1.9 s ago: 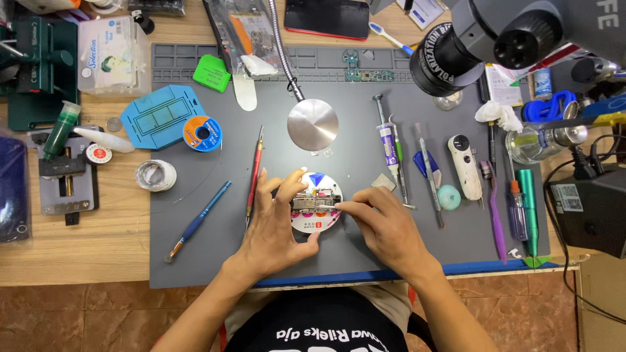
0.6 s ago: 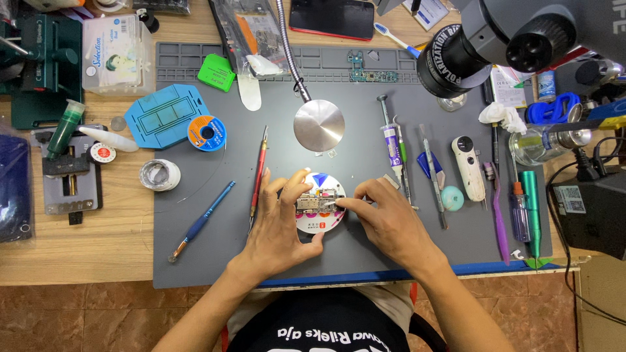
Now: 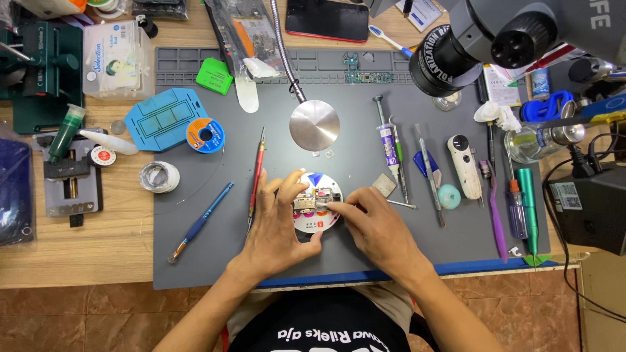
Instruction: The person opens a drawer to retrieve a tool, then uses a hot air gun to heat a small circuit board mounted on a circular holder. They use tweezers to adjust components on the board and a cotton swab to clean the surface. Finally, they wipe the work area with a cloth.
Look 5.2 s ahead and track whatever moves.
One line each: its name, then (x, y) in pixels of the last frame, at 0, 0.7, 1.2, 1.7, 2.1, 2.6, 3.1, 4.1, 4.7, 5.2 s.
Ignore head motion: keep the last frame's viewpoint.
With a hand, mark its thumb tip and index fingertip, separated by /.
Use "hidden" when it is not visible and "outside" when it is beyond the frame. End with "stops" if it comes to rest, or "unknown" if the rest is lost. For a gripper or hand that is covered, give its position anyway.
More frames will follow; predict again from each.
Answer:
right hand: (347, 212)/(331, 207) (337, 224)/(335, 213) (338, 226)/(333, 214) (338, 227)/(336, 217) (336, 224)/(331, 213) (336, 222)/(334, 213) (346, 217)/(339, 206) (338, 212)/(331, 206) stops

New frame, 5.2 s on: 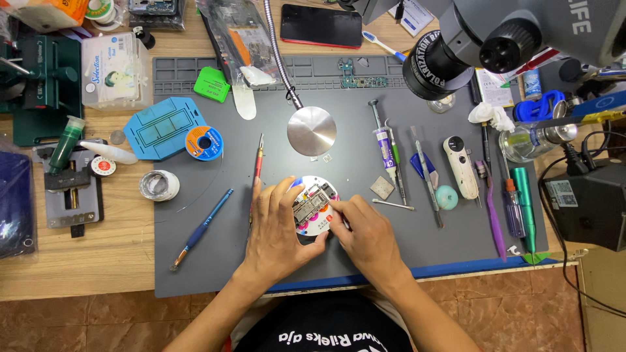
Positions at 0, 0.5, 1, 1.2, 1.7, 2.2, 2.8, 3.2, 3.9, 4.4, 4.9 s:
round white circuit board holder: (312, 205) (312, 205) (310, 198) (308, 185) (308, 185) (308, 185) (309, 187) stops
small phone circuit board: (311, 205) (311, 205) (309, 198) (307, 184) (307, 184) (308, 185) (309, 187) stops
white cotton swab: (330, 200) (329, 205) (342, 190) (358, 189) (338, 187) (333, 184) (327, 186) (320, 193) (322, 192) (326, 192) (323, 196)
left hand: (324, 233)/(304, 185) (324, 233)/(305, 184) (323, 224)/(301, 189) (321, 210)/(295, 191) (323, 206)/(293, 199) (323, 208)/(293, 201) (323, 210)/(294, 203) (321, 211)/(294, 204) (323, 211)/(295, 206) stops
right hand: (336, 213)/(332, 208) (341, 213)/(335, 209) (353, 201)/(346, 191) (368, 192)/(359, 185) (345, 192)/(343, 187) (338, 189)/(334, 183) (337, 193)/(330, 189) (331, 197)/(324, 193) (334, 196)/(326, 192) (341, 195)/(333, 192) (337, 198)/(328, 194)

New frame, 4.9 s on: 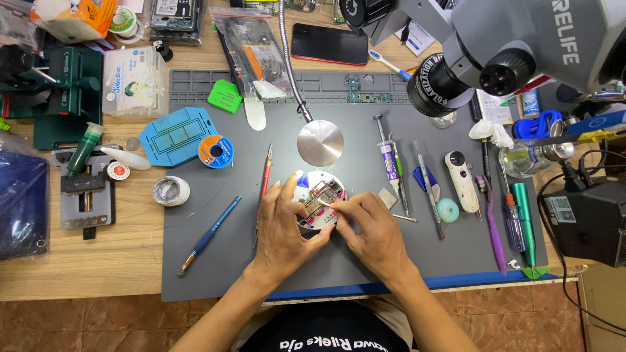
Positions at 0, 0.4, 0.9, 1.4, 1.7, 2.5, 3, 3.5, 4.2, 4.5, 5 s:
round white circuit board holder: (317, 199) (320, 206) (322, 213) (323, 214) (322, 214) (322, 214) (325, 214) (323, 216) (320, 214) stops
small phone circuit board: (317, 199) (320, 204) (322, 211) (322, 212) (321, 213) (323, 213) (326, 212) (324, 214) (322, 214) stops
white cotton swab: (329, 205) (357, 195) (341, 209) (335, 208) (333, 219) (377, 201) (434, 178) (566, 155) (391, 214) (339, 224) (331, 216)
left hand: (329, 224)/(303, 215) (331, 233)/(311, 214) (336, 238)/(312, 207) (335, 240)/(314, 213) (334, 240)/(315, 213) (336, 239)/(316, 210) (338, 239)/(321, 199) (338, 238)/(321, 198) (329, 243)/(323, 202) (329, 240)/(316, 197) (331, 239)/(317, 195)
right hand: (342, 207)/(334, 203) (368, 200)/(359, 193) (356, 210)/(348, 210) (352, 210)/(340, 210) (352, 211)/(342, 220) (382, 214)/(368, 205) (449, 202)/(443, 183) (567, 160)/(566, 155) (401, 219)/(395, 208) (349, 229)/(341, 224) (349, 223)/(334, 221)

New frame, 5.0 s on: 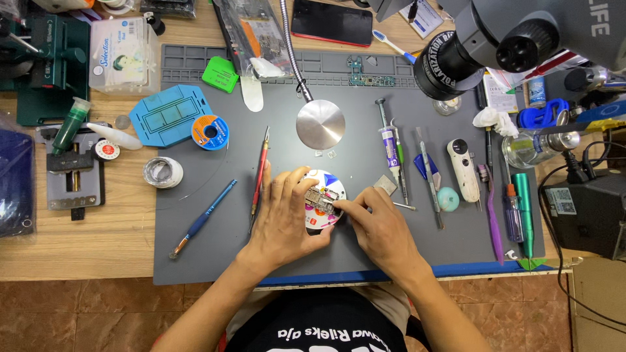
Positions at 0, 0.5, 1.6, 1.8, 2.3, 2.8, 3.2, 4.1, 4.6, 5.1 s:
small phone circuit board: (319, 199) (318, 199) (320, 200) (319, 200) (315, 197) (314, 197) (316, 198) (316, 199) (317, 201) (307, 219)
white cotton swab: (332, 202) (326, 201) (331, 208) (332, 203) (328, 205) (335, 199) (339, 206) (404, 194) stops
left hand: (330, 225)/(318, 180) (330, 226)/(318, 180) (329, 226)/(319, 184) (329, 226)/(319, 193) (310, 209)/(305, 192) (295, 200)/(299, 192) (294, 199)/(300, 192) (282, 188)/(283, 186) (280, 189)/(291, 176) (296, 229)/(312, 202)
right hand: (350, 210)/(335, 207) (346, 211)/(330, 207) (345, 213)/(336, 212) (346, 212)/(337, 212) (344, 211)/(332, 208) (345, 208)/(335, 206) (351, 212)/(340, 212) (310, 222)/(331, 179) (318, 205)/(328, 189) (347, 217)/(359, 193)

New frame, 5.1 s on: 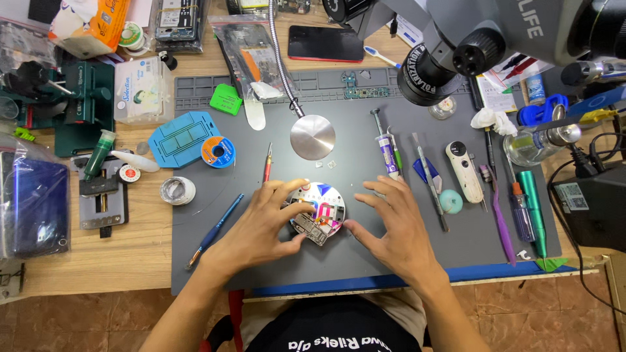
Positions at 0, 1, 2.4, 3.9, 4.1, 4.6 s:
small phone circuit board: (309, 227) (309, 160) (312, 161) hidden hidden (296, 145)
crumpled white tissue: (494, 121) (494, 121) (494, 121) (494, 121) (490, 113) (308, 191)
tiny metal shield frame: hidden hidden (331, 164) (363, 176) stops
left hand: (300, 237)/(313, 210) (297, 169)/(291, 149) (319, 166)/(309, 164) (323, 237)/(309, 187) (326, 240)/(311, 183) (323, 236)/(304, 177)
right hand: (346, 223)/(356, 199) (324, 164)/(334, 149) (336, 164)/(335, 160) (399, 159)/(407, 171) (473, 126)/(486, 113) (322, 199)/(317, 196)

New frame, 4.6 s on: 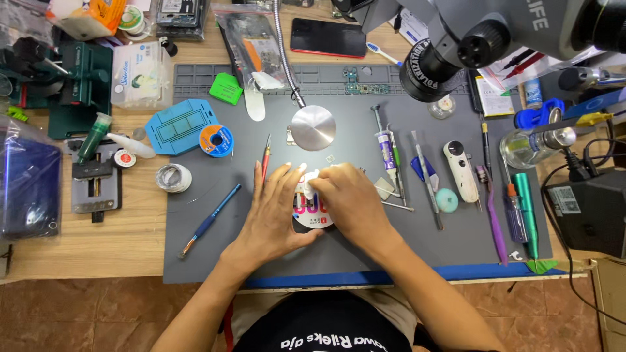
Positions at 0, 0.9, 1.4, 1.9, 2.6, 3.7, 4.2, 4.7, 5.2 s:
round white circuit board holder: (313, 200) (314, 200) (314, 202) (315, 199) (317, 202) (358, 163) (373, 127) stops
crumpled white tissue: (307, 184) (329, 212) (312, 201) (296, 221) (451, 157) (499, 157) stops
syringe with purple label: (384, 148) (384, 148) (384, 148) (384, 148) (384, 148) (420, 138) (445, 135) stops
left hand: (320, 229)/(303, 169) (316, 227)/(314, 191) (279, 211)/(287, 201) (254, 202)/(262, 197) (310, 221)/(306, 185) (367, 193)/(359, 155) (377, 154)/(374, 121) (318, 164)/(321, 156) (340, 157)/(336, 152)
right hand: (321, 192)/(315, 189) (335, 208)/(326, 202) (320, 208)/(314, 204) (301, 230)/(298, 230) (462, 160)/(461, 151) (398, 156)/(411, 138) (392, 184)/(400, 171) (362, 172)/(364, 169) (389, 143)/(387, 136)

